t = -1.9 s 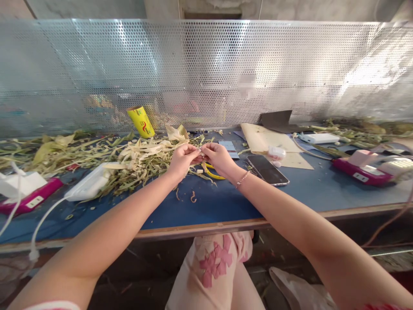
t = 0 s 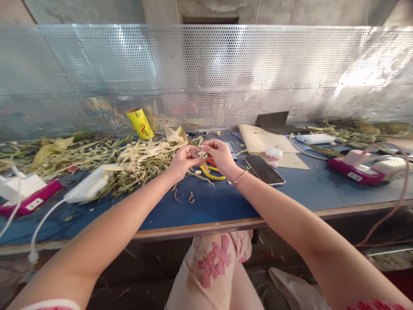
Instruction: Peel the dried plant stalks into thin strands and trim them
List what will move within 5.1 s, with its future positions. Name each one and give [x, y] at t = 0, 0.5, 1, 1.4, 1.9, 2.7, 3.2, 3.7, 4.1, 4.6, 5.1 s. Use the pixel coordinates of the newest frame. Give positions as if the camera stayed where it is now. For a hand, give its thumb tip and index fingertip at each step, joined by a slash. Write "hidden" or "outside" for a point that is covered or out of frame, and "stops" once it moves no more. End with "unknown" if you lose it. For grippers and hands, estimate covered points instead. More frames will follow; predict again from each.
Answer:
left hand: [204, 160]/[200, 151] [200, 152]/[198, 152] [201, 151]/[199, 155] [199, 151]/[199, 154] [198, 148]/[195, 153] [196, 146]/[192, 151] [196, 146]/[192, 152] [190, 146]/[188, 151] stops
right hand: [201, 147]/[202, 148] [200, 148]/[201, 148] [200, 149]/[200, 149] [200, 149]/[200, 149] [199, 149]/[200, 149] [198, 151]/[197, 150] [201, 153]/[196, 154] [198, 153]/[192, 155] [195, 152]/[195, 151] [199, 148]/[197, 148] [198, 147]/[200, 156]

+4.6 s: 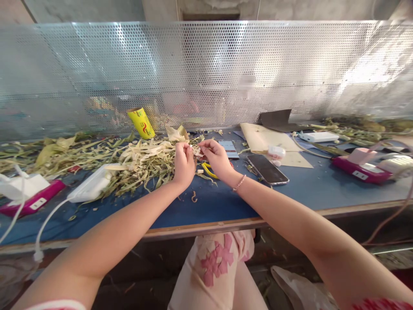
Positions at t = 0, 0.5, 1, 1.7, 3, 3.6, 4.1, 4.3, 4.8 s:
thin pale dried plant strand: [196, 150] [197, 151] [201, 152] [205, 151] [199, 150] stops
left hand: [191, 146]/[188, 149] [192, 147]/[190, 150] [197, 149]/[195, 151] [203, 149]/[199, 153] [198, 146]/[197, 153] [198, 147]/[196, 153] [192, 142]/[190, 151] stops
right hand: [201, 147]/[200, 147] [200, 145]/[203, 155] [203, 144]/[205, 152] [207, 139]/[211, 149] [200, 145]/[205, 153] [200, 145]/[206, 152] [199, 145]/[204, 150] stops

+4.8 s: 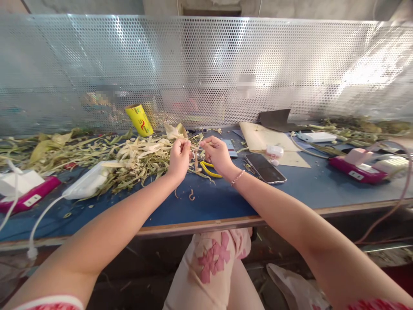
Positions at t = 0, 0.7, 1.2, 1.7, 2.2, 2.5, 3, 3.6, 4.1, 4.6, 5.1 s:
left hand: [191, 140]/[188, 148] [191, 139]/[186, 146] [188, 138]/[184, 146] [197, 148]/[197, 148] [199, 147]/[199, 148] [198, 147]/[198, 147] [198, 151]/[201, 148] [188, 146]/[190, 146] [188, 147]/[190, 146] [189, 153]/[192, 150] [192, 157]/[196, 153]
right hand: [198, 142]/[203, 147] [200, 141]/[205, 147] [197, 145]/[202, 149] [202, 141]/[206, 146] [199, 145]/[202, 147] [197, 149]/[201, 145] [199, 150]/[200, 149] [197, 165]/[196, 163] [197, 172]/[196, 170] [199, 168]/[197, 169] [200, 170]/[198, 171]

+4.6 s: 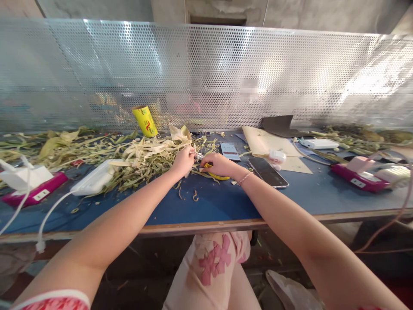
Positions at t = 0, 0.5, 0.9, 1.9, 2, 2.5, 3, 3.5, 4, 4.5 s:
left hand: [193, 155]/[196, 151] [196, 159]/[200, 155] [199, 161]/[204, 159] [200, 160]/[203, 155] [197, 156]/[201, 151] [204, 158]/[202, 152] [204, 155]/[203, 153] [206, 158]/[200, 154] [207, 156]/[202, 153] [203, 154]/[201, 153]
right hand: [203, 170]/[201, 170] [203, 171]/[201, 173] [203, 168]/[201, 169] [203, 166]/[201, 166] [202, 161]/[202, 161] [203, 158]/[204, 155] [204, 155]/[206, 154] stops

